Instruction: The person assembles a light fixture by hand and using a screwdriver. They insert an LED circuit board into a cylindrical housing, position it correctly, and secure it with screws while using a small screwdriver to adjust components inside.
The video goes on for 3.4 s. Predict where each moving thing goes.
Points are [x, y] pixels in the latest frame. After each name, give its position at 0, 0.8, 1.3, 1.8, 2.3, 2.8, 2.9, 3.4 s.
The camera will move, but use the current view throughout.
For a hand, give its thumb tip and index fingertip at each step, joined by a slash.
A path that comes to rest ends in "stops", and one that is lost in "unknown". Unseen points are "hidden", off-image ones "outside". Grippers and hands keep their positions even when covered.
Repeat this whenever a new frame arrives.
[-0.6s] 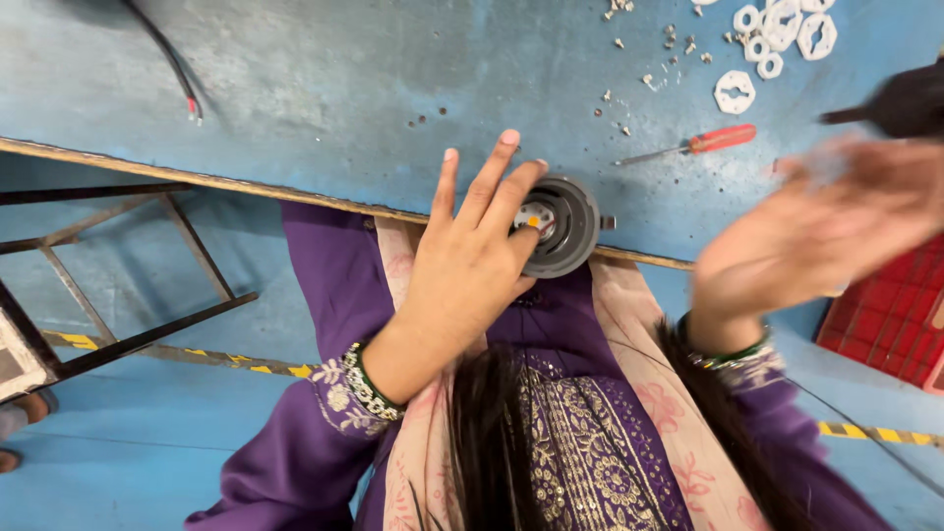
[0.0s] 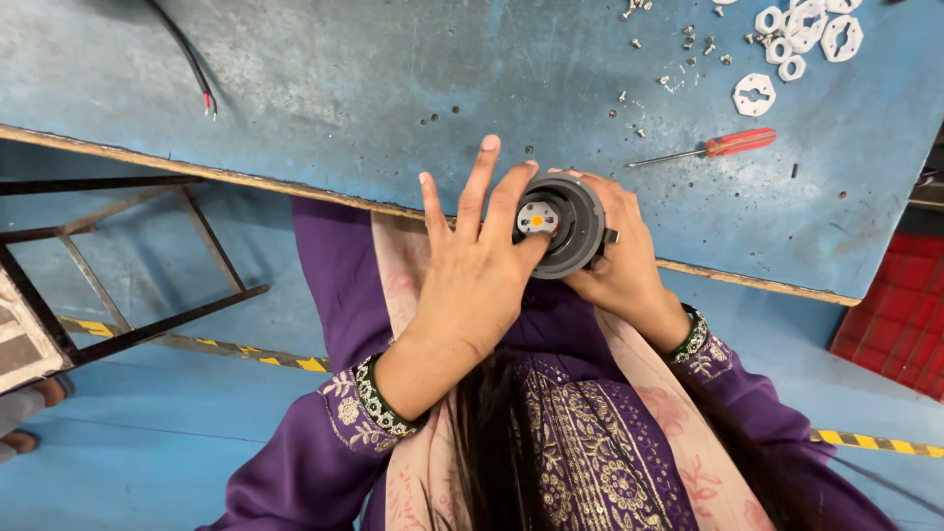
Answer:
dark gray cylindrical light housing with LED board: [558, 224] [555, 225] [556, 233] [545, 238] [523, 246] [496, 263] [477, 254] outside
left hand: [540, 253]/[543, 244] [539, 242]/[537, 228] [538, 243]/[535, 234] [494, 293]/[489, 210] [509, 298]/[457, 202] [500, 278]/[423, 199] [491, 273]/[410, 194] [468, 130]/outside
right hand: [544, 251]/[569, 178] [540, 247]/[568, 180] [536, 244]/[567, 181] [521, 257]/[565, 185] [490, 276]/[545, 197] [463, 308]/[530, 208] [468, 313]/[527, 198] outside

